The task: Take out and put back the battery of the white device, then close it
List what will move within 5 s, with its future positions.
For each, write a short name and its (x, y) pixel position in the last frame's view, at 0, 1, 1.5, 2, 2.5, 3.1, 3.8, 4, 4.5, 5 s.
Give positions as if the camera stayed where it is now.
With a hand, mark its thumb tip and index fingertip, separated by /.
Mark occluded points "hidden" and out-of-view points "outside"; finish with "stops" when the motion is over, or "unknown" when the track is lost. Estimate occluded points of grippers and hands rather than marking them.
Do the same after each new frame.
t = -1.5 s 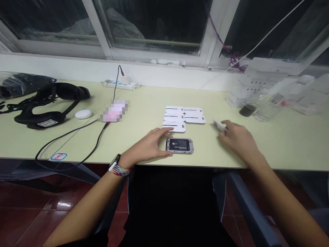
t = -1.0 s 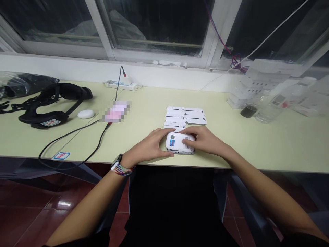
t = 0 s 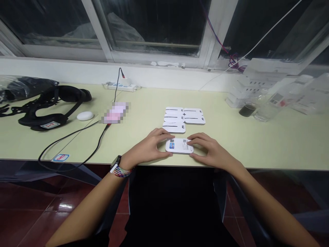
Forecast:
white pocket device with black stripe: (179, 146) (181, 145) (180, 146) (181, 147) (182, 158) (186, 150) (198, 112) (195, 106) (192, 105) (191, 105)
white back cover with blue sticker: (179, 145) (180, 143) (180, 144) (180, 146) (180, 158) hidden hidden hidden hidden hidden
left hand: (172, 154)/(177, 138) (167, 146)/(176, 142) (171, 149)/(179, 142) (177, 158)/(185, 142) (172, 169)/(187, 153) (178, 147)/(181, 141) (181, 133)/(184, 124) stops
right hand: (192, 153)/(187, 146) (192, 149)/(185, 144) (192, 150)/(186, 147) (187, 161)/(176, 144) (190, 168)/(179, 154) (189, 158)/(182, 144) (198, 114)/(196, 110) (193, 109)/(191, 106) (193, 107)/(187, 106) (188, 109)/(185, 107)

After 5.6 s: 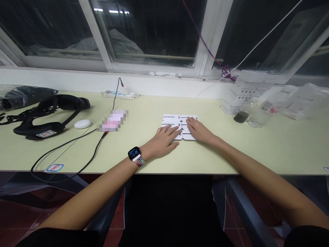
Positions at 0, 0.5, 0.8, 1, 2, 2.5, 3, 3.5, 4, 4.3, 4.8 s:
white pocket device with black stripe: (191, 135) (192, 136) (192, 136) (192, 136) (183, 158) (181, 157) (181, 158) (180, 158) (181, 159) (181, 160) (181, 156)
white back cover with blue sticker: hidden hidden hidden hidden (183, 157) (181, 156) (180, 157) (180, 157) (181, 157) (182, 155) (215, 148)
left hand: (179, 142)/(183, 131) (179, 142)/(183, 132) (179, 142)/(182, 131) (179, 142)/(182, 131) (179, 166)/(188, 143) (175, 164)/(185, 142) (177, 166)/(187, 143) (177, 167)/(187, 143) (177, 168)/(186, 142) (178, 167)/(186, 142) (178, 166)/(183, 138)
right hand: (187, 125)/(183, 121) (186, 126)/(182, 123) (189, 130)/(185, 126) (192, 146)/(187, 138) (187, 145)/(184, 146) (195, 162)/(187, 158) (192, 163)/(184, 166) (192, 162)/(187, 166) (189, 166)/(180, 150) (190, 162)/(186, 153) (220, 149)/(216, 138)

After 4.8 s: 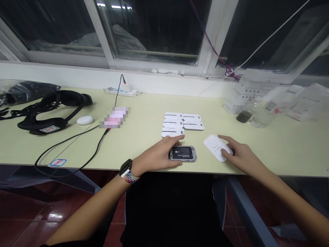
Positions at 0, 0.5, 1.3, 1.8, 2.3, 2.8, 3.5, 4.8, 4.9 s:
black rectangular battery: (182, 153) (182, 153) hidden hidden (182, 156) (181, 151) (204, 151) stops
left hand: (180, 164)/(185, 136) (173, 162)/(178, 136) (173, 162)/(176, 131) stops
right hand: (222, 149)/(218, 138) (227, 149)/(225, 138) (177, 154)/(177, 157) (175, 155)/(177, 156) (176, 152)/(179, 153) (174, 156)/(174, 150) (211, 157)/(208, 146) stops

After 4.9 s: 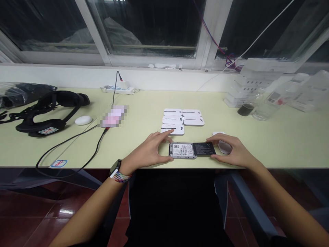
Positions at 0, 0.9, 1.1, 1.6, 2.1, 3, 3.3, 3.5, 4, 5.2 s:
white back cover with blue sticker: (223, 143) (223, 143) (223, 143) (223, 143) (223, 143) (222, 140) (219, 141) (193, 147) (182, 150) (184, 149)
black rectangular battery: (204, 149) (204, 148) (204, 149) (199, 145) (185, 145) (181, 150) (181, 150) (181, 150) hidden hidden
left hand: (172, 158)/(176, 129) (173, 158)/(176, 130) (173, 158)/(176, 130) (173, 158)/(176, 130) (174, 159)/(176, 130) (174, 158)/(177, 133) (173, 157)/(177, 132) (173, 158)/(176, 132) (175, 159)/(178, 142) (173, 153)/(181, 135)
right hand: (211, 154)/(208, 142) (211, 154)/(208, 142) (211, 153)/(208, 142) (205, 149)/(198, 131) (184, 151)/(177, 129) (215, 141)/(220, 137) (221, 143)/(215, 140) (196, 145)/(188, 140) (183, 146)/(180, 144) (196, 157)/(188, 146)

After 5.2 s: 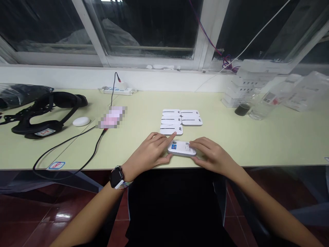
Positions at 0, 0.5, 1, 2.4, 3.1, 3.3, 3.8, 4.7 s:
white pocket device with black stripe: (182, 149) (181, 146) (182, 147) (184, 149) (186, 148) (187, 145) (188, 148) (189, 108)
left hand: (171, 152)/(179, 134) (168, 146)/(180, 142) (176, 155)/(181, 143) (168, 156)/(176, 148) (177, 150)/(181, 138) (179, 149)/(181, 137) (170, 142)/(174, 132) (170, 145)/(174, 132)
right hand: (194, 156)/(187, 145) (196, 152)/(186, 144) (194, 153)/(185, 143) (198, 159)/(189, 150) (197, 150)/(189, 141) (190, 155)/(186, 136) (189, 153)/(183, 143) (190, 108)/(185, 107)

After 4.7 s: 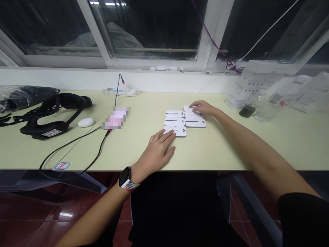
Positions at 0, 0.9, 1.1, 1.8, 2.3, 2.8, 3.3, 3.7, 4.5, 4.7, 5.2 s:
white pocket device with black stripe: (193, 116) (195, 120) (195, 123) stops
white pocket device with black stripe: (195, 123) (196, 129) (196, 132) (196, 132) (199, 141) (190, 151) (183, 153) stops
left hand: (174, 147)/(177, 134) (174, 147)/(177, 133) (174, 147)/(177, 134) (174, 147)/(176, 133) (174, 147)/(178, 133) (174, 158)/(189, 141) (177, 161)/(185, 141) (176, 159)/(185, 141) (177, 162)/(186, 142) (176, 162)/(186, 142) (177, 162)/(185, 139)
right hand: (194, 110)/(189, 108) (190, 116)/(188, 112) (190, 118)/(187, 113) (191, 118)/(188, 114) (202, 147)/(195, 139) (192, 150)/(192, 154) (197, 156)/(188, 151) (197, 157)/(189, 156) (195, 159)/(188, 161) (195, 158)/(187, 161) (194, 164)/(187, 155)

